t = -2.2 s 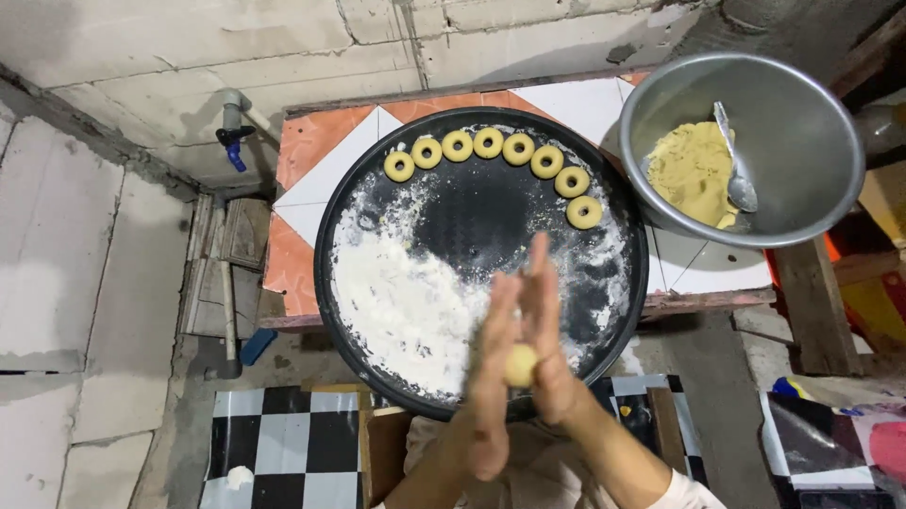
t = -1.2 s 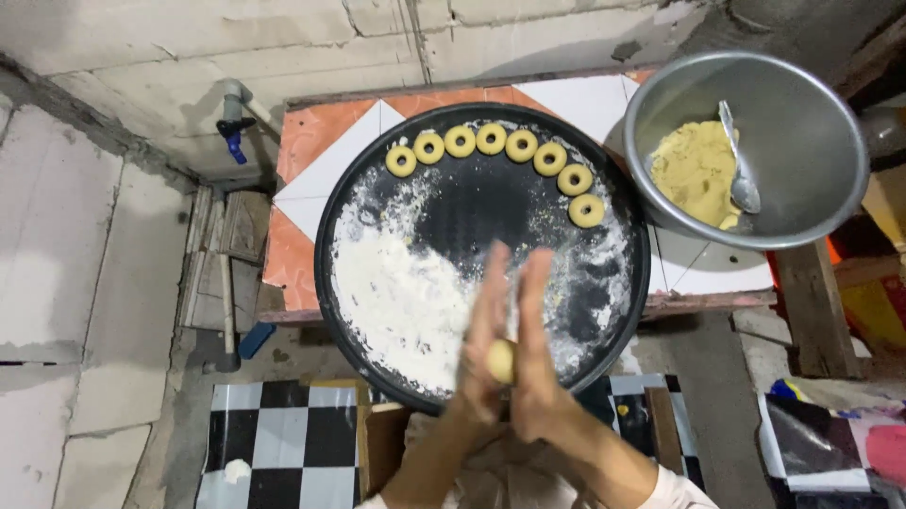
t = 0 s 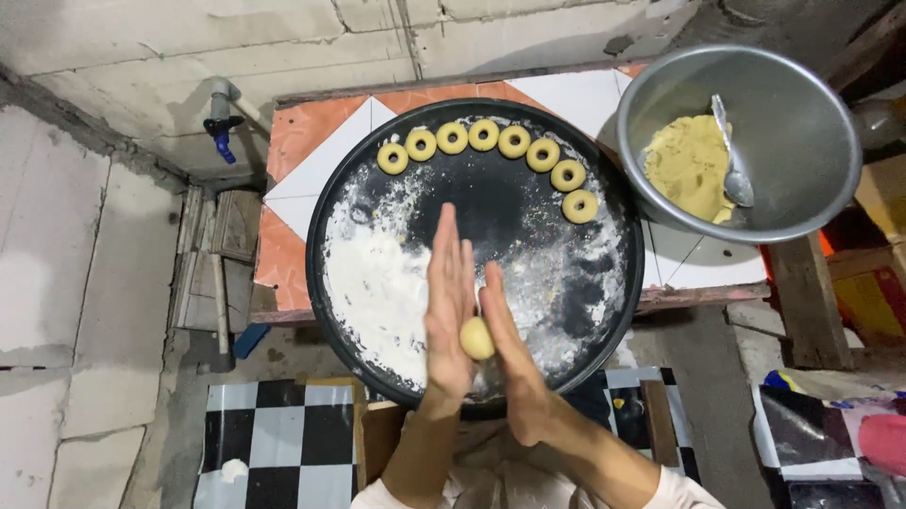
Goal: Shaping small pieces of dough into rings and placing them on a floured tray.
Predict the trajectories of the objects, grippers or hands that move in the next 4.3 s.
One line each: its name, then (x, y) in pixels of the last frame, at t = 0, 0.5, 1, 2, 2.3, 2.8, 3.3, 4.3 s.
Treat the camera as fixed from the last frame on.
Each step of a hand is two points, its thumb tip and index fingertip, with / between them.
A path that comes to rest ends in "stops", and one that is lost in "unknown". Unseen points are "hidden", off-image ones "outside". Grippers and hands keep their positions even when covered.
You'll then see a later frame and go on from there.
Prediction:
small piece of yellow dough: (477, 338) (494, 344) (506, 350) (494, 343) (497, 350) (496, 349) (496, 348) (489, 335)
left hand: (419, 331)/(438, 227) (443, 358)/(464, 234) (437, 401)/(441, 263) (447, 357)/(452, 236) (454, 354)/(458, 238) (460, 349)/(463, 239) (465, 362)/(467, 256) (488, 337)/(485, 252)
right hand: (529, 355)/(498, 270) (559, 389)/(510, 284) (558, 338)/(532, 223) (518, 338)/(498, 231) (512, 350)/(505, 239) (489, 386)/(485, 287) (534, 336)/(498, 231) (510, 313)/(484, 240)

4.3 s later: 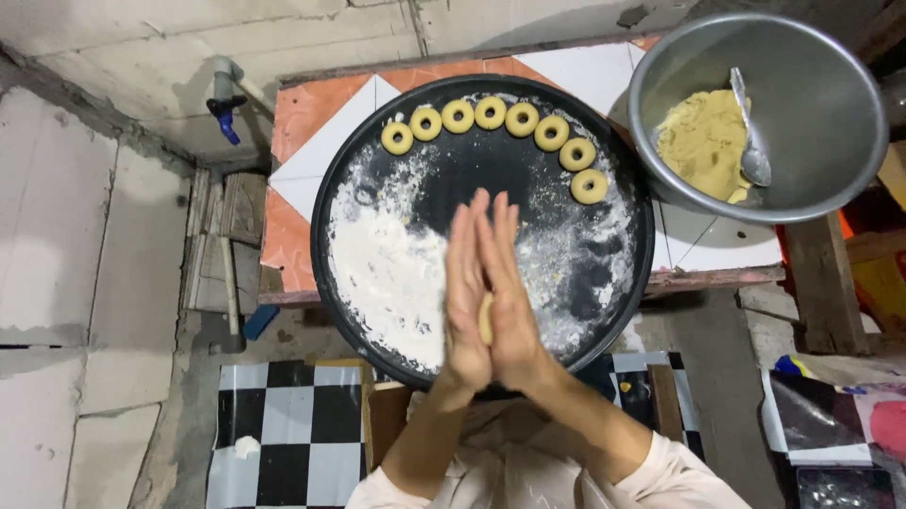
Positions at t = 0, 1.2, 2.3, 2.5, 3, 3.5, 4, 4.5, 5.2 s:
small piece of yellow dough: (486, 318) hidden (502, 283) (499, 288) (459, 293) (457, 280) (465, 279) (505, 252) (519, 251)
left hand: (484, 320)/(484, 234) (503, 312)/(501, 231) (519, 302)/(513, 233) (502, 292)/(507, 233) (406, 261)/(465, 286) (445, 238)/(455, 234) (435, 243)/(443, 225) (451, 251)/(474, 237) (461, 237)/(483, 215)
right hand: (507, 297)/(483, 222) (465, 315)/(456, 242) (554, 264)/(553, 178) (577, 240)/(542, 176) (539, 253)/(490, 230) (527, 258)/(495, 232) (454, 296)/(457, 243) (507, 248)/(494, 239) (509, 229)/(500, 211)

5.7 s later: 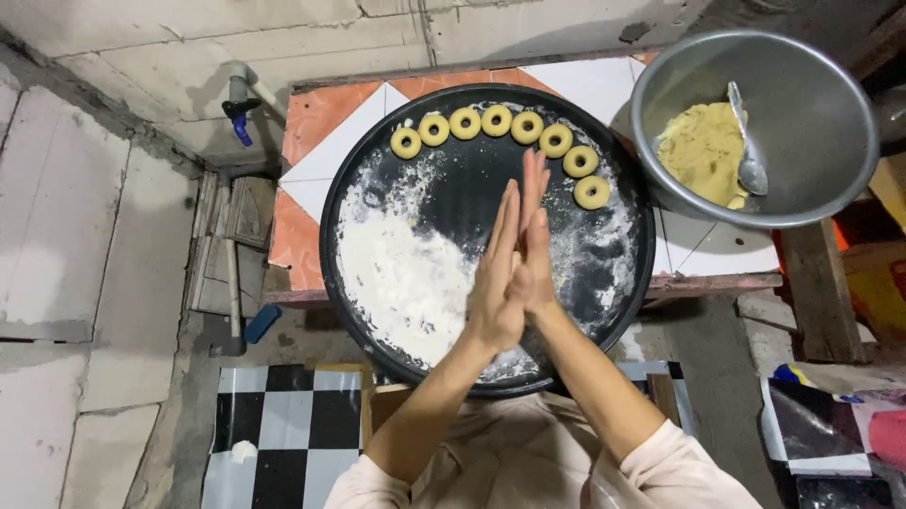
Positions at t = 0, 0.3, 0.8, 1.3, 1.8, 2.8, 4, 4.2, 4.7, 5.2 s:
small piece of yellow dough: hidden hidden hidden hidden hidden hidden (505, 289) (501, 287) (506, 315) (496, 299)
right hand: (530, 224)/(528, 163) (527, 268)/(511, 175) (488, 266)/(478, 175) (500, 257)/(485, 176) (488, 287)/(470, 203) (500, 259)/(482, 183) (494, 269)/(500, 169) (498, 277)/(486, 176) (513, 237)/(487, 144) (560, 230)/(536, 194)

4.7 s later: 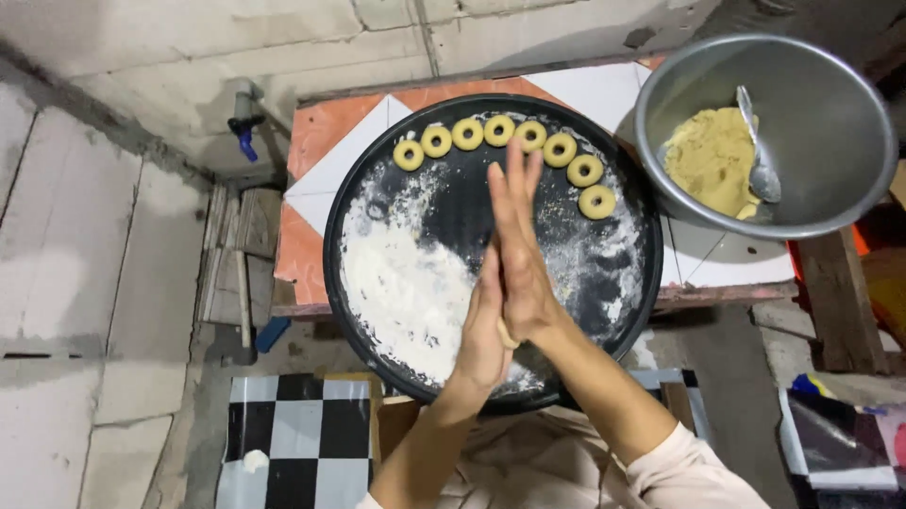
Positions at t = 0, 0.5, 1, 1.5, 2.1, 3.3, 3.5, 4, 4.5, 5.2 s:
small piece of yellow dough: (507, 334) (498, 312) (504, 304) hidden hidden hidden (500, 313) (497, 316) (508, 323) hidden
left hand: (495, 257)/(514, 215) (421, 236)/(470, 268) (453, 240)/(480, 242) (446, 252)/(470, 201) (469, 271)/(482, 198) (459, 295)/(490, 202) (458, 293)/(497, 202) (435, 271)/(459, 215) (440, 289)/(459, 219) (460, 308)/(503, 195)
right hand: (513, 256)/(487, 159) (564, 245)/(540, 207) (476, 283)/(464, 232) (508, 258)/(503, 256) (523, 326)/(510, 221) (512, 335)/(479, 222) (527, 293)/(491, 190) (517, 317)/(478, 210) (533, 310)/(489, 213) (480, 372)/(445, 251)

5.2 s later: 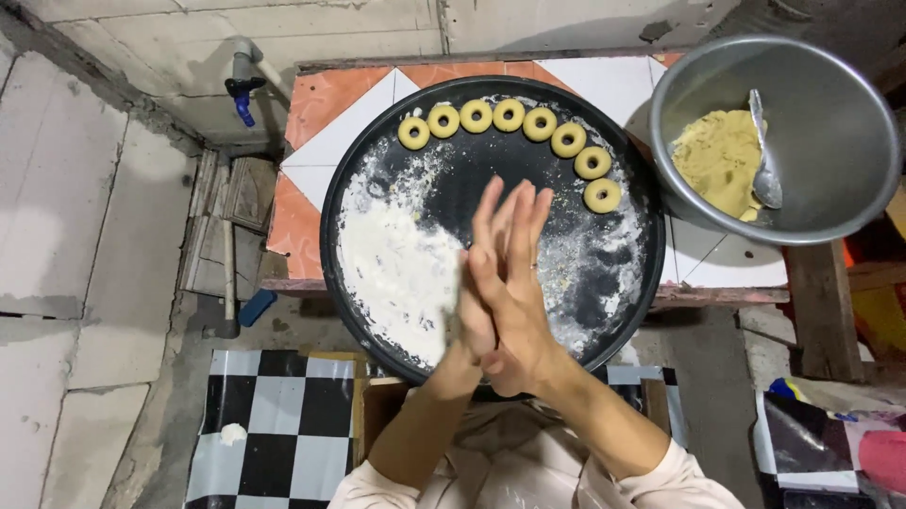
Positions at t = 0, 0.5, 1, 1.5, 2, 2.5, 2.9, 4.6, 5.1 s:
small piece of yellow dough: hidden hidden (504, 313) (497, 307) (491, 300) (476, 306) (485, 292) (482, 318) (463, 314)
left hand: (468, 295)/(520, 182) (474, 265)/(488, 182) (531, 310)/(483, 255) (488, 289)/(472, 228) (456, 257)/(506, 215) (430, 235)/(517, 212) (453, 236)/(506, 209) (453, 281)/(487, 197) (394, 248)/(483, 200)
right hand: (492, 360)/(461, 235) (511, 315)/(492, 213) (505, 300)/(505, 186) (465, 285)/(460, 210) (512, 255)/(519, 180) (468, 335)/(456, 287) (473, 323)/(468, 259) (477, 299)/(488, 198) (479, 322)/(490, 257)

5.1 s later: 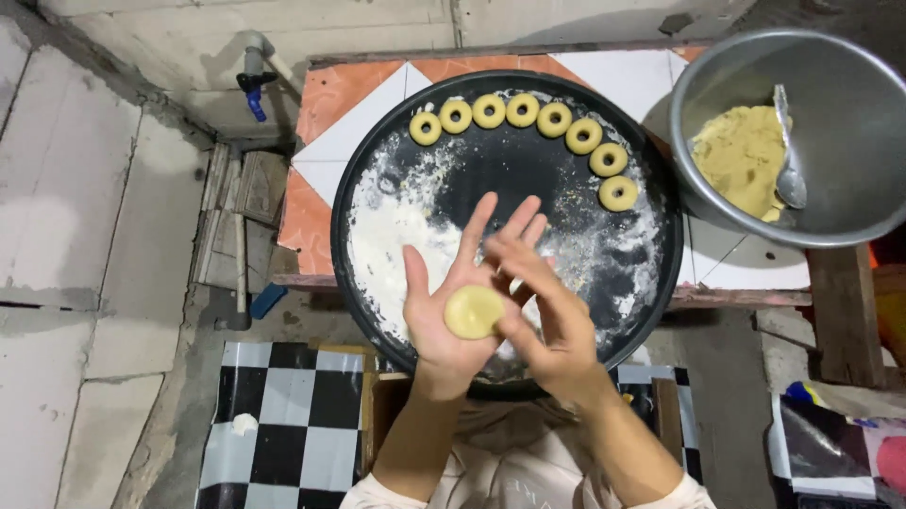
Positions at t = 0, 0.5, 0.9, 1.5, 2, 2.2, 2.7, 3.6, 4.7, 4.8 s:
small piece of yellow dough: (473, 312) (494, 288) (491, 299) (492, 277) (470, 273) (482, 270) (506, 271) (490, 298) stops
left hand: (404, 244)/(495, 196) (429, 242)/(489, 197) (429, 236)/(519, 222) (456, 261)/(512, 241) (452, 254)/(476, 234) (463, 264)/(488, 227) (507, 287)/(496, 256) (523, 292)/(514, 269) (533, 285)/(517, 262) (529, 285)/(511, 269)
right hand: (489, 321)/(502, 255) (468, 319)/(493, 262) (477, 321)/(478, 271) (476, 321)/(489, 256) (499, 300)/(502, 263) (480, 306)/(483, 266) (517, 282)/(522, 255) (492, 306)/(501, 248) (480, 313)/(482, 238) (478, 309)/(481, 239)

